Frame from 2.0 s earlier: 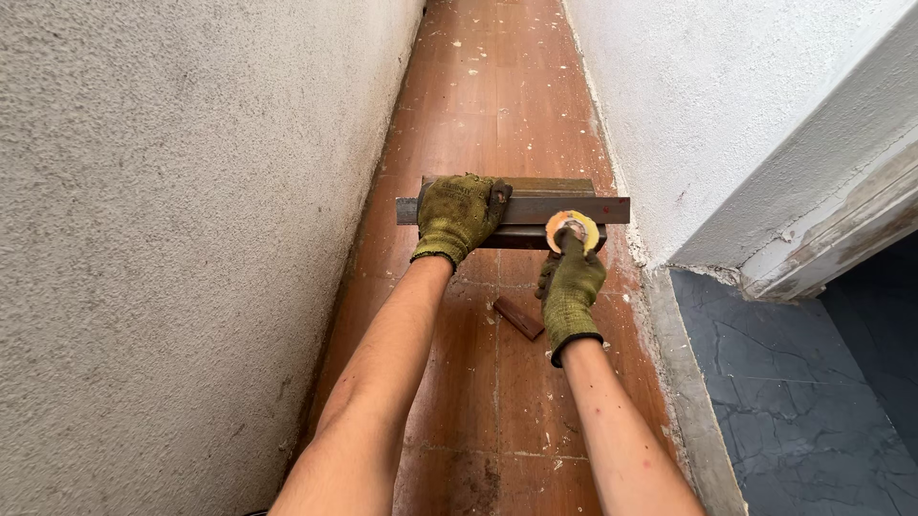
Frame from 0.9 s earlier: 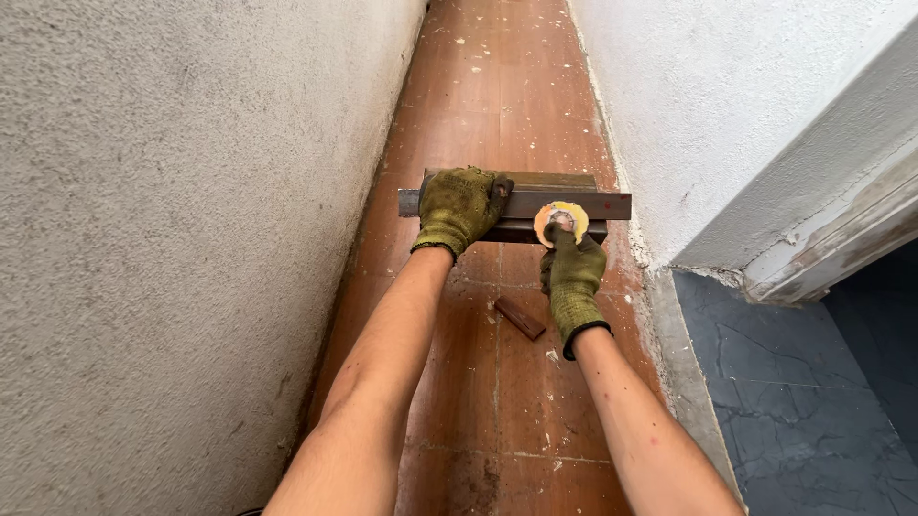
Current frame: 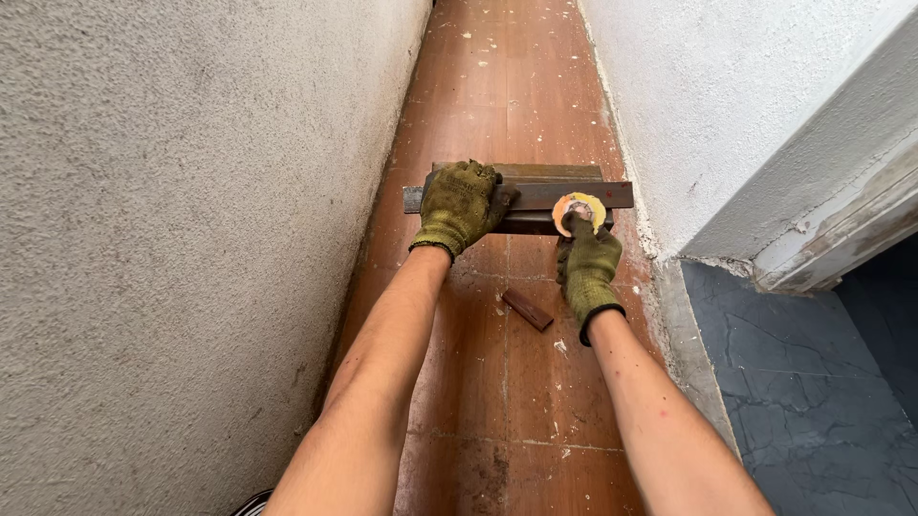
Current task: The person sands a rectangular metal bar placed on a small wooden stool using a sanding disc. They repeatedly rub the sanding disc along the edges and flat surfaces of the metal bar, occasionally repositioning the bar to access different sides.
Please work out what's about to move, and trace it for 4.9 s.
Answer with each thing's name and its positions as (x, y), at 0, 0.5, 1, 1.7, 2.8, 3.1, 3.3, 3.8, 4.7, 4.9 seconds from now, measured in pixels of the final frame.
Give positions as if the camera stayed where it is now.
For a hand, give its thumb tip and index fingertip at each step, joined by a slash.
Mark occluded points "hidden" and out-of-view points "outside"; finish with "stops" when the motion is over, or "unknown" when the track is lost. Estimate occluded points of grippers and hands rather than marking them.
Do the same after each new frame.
yellow-orange sanding disc: (578, 214) (600, 216) (589, 200) (582, 209) (597, 211) (598, 217) (562, 221) (583, 212) stops
left hand: (516, 187)/(490, 188) (523, 214)/(488, 186) (519, 213)/(490, 186) (518, 227)/(490, 185) (521, 219)/(488, 185) (520, 213)/(486, 185) stops
right hand: (584, 209)/(576, 218) (602, 213)/(589, 227) (585, 199)/(580, 221) (585, 202)/(576, 220) (582, 215)/(577, 225) (592, 217)/(585, 229) (564, 223)/(558, 229) (588, 215)/(579, 224) (595, 208)/(585, 232) (592, 206)/(575, 219)

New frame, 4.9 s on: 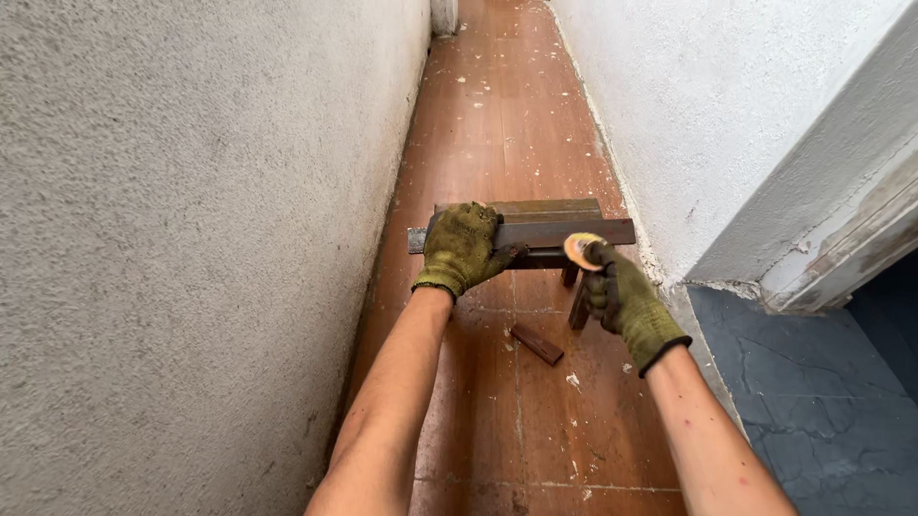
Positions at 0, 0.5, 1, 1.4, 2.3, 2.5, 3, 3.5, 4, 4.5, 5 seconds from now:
yellow-orange sanding disc: (587, 251) (608, 244) (618, 245) (626, 247) (615, 253) (605, 260) (630, 249) (627, 244) (618, 251) (537, 257) (528, 250)
right hand: (593, 244)/(577, 257) (614, 235)/(614, 251) (618, 241)/(616, 258) (625, 250)/(617, 256) (617, 248)/(619, 263) (607, 253)/(603, 265) (627, 242)/(619, 251) (631, 247)/(623, 258) (611, 251)/(600, 263) (536, 258)/(533, 270) (526, 257)/(525, 272)

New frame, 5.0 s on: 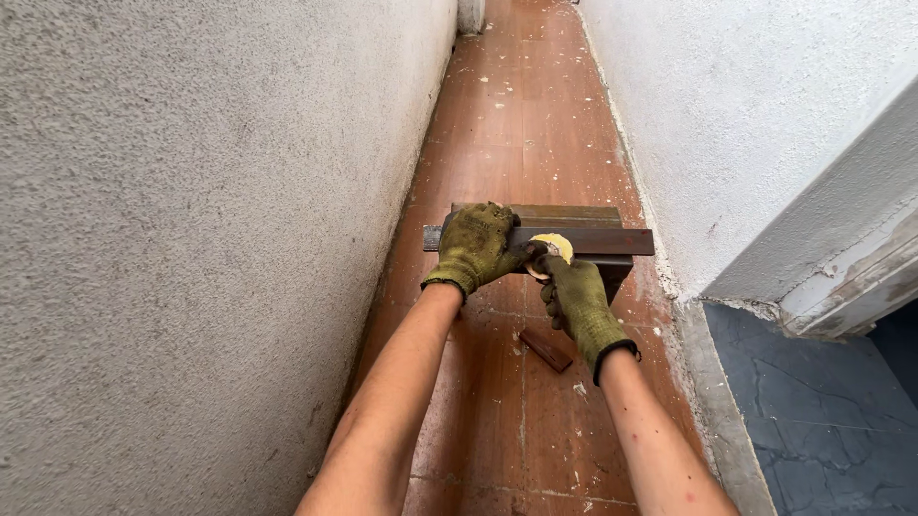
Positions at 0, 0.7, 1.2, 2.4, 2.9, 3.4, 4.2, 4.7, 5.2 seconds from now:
yellow-orange sanding disc: (549, 254) (530, 253) (528, 239) (504, 212) (469, 226) (466, 205) (487, 234) (478, 231) (464, 227)
left hand: (539, 251)/(511, 229) (539, 240)/(520, 225) (530, 221)/(516, 217) (511, 207)/(482, 216) (468, 244)/(476, 217) (469, 217)/(462, 199) (463, 251)/(495, 230) (473, 253)/(484, 229) (464, 244)/(476, 226)
right hand: (546, 261)/(544, 275) (532, 263)/(542, 289) (562, 211)/(580, 225) (539, 240)/(557, 230) (530, 264)/(545, 228) (533, 246)/(567, 233) (542, 238)/(562, 218) stops

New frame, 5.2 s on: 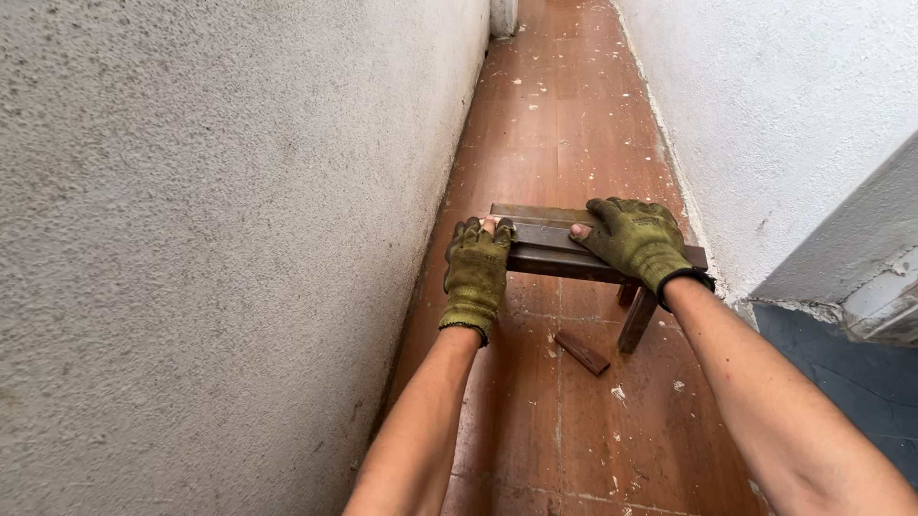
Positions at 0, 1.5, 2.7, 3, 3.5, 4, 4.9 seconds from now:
yellow-orange sanding disc: (493, 226) (512, 230) (517, 236) (528, 234) (513, 234) (522, 229) (506, 231)
left hand: (494, 243)/(506, 225) (515, 252)/(528, 222) (511, 256)/(520, 233) (522, 255)/(527, 230) (521, 250)/(528, 234) (517, 248)/(521, 226) (512, 255)/(512, 234)

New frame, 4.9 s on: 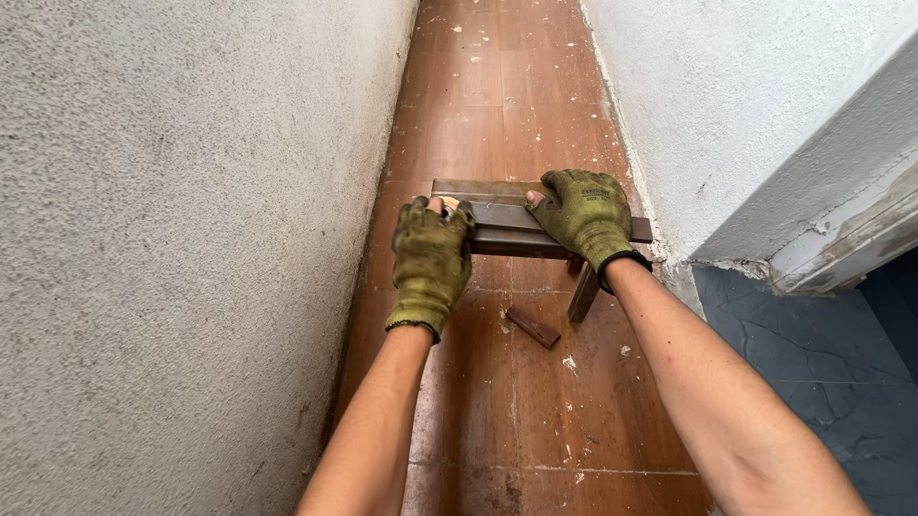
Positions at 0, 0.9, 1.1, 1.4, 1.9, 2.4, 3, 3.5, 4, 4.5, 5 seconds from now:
yellow-orange sanding disc: (448, 209) (439, 199) (475, 216) (467, 220) (434, 220) (434, 215) (439, 222) (422, 216) (441, 236) (430, 225) (423, 225)
left hand: (455, 236)/(454, 212) (435, 227)/(447, 196) (450, 231)/(470, 206) (446, 240)/(468, 215) (426, 238)/(435, 213) (432, 238)/(438, 210) (426, 244)/(436, 219) (424, 245)/(439, 213) (437, 258)/(445, 239) (437, 248)/(447, 226) (433, 241)/(446, 218)
right hand: (527, 195)/(549, 184) (530, 193)/(549, 186) (528, 195)/(550, 185) (527, 196)/(549, 184) (545, 205)/(571, 191) (553, 206)/(575, 188) (555, 210)/(580, 193) stops

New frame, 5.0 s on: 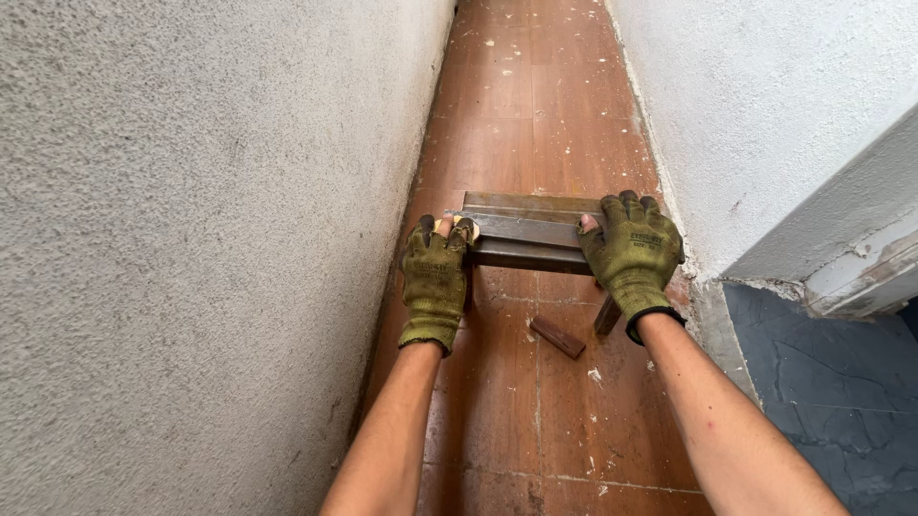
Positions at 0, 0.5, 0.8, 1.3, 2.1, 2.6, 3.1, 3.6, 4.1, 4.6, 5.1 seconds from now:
flat metal bar: (558, 234) (559, 232) (562, 237) (553, 227) (546, 235) (556, 242) (555, 273) (537, 306) (561, 247) (561, 236) (562, 239)
yellow-orange sanding disc: (456, 229) (463, 215) (531, 229) (507, 224) (450, 224) (497, 242) (515, 241) (532, 239) (545, 208) (543, 214) (549, 224)
left hand: (465, 245)/(479, 224) (475, 226)/(477, 212) (520, 235)/(513, 225) (487, 238)/(505, 219) (456, 241)/(461, 207) (474, 258)/(490, 222) (495, 258)/(516, 224) (514, 254)/(538, 229) (528, 216)/(551, 199) (523, 223)/(548, 204) (530, 239)/(558, 215)
right hand: (584, 221)/(610, 208) (586, 220)/(611, 209) (587, 219)/(614, 198) (575, 224)/(604, 199) (601, 241)/(641, 239) (606, 265)/(645, 238) (590, 337)/(613, 323) (513, 359)/(529, 355) (541, 270)/(577, 238) (542, 261)/(581, 216) (541, 247)/(555, 222)

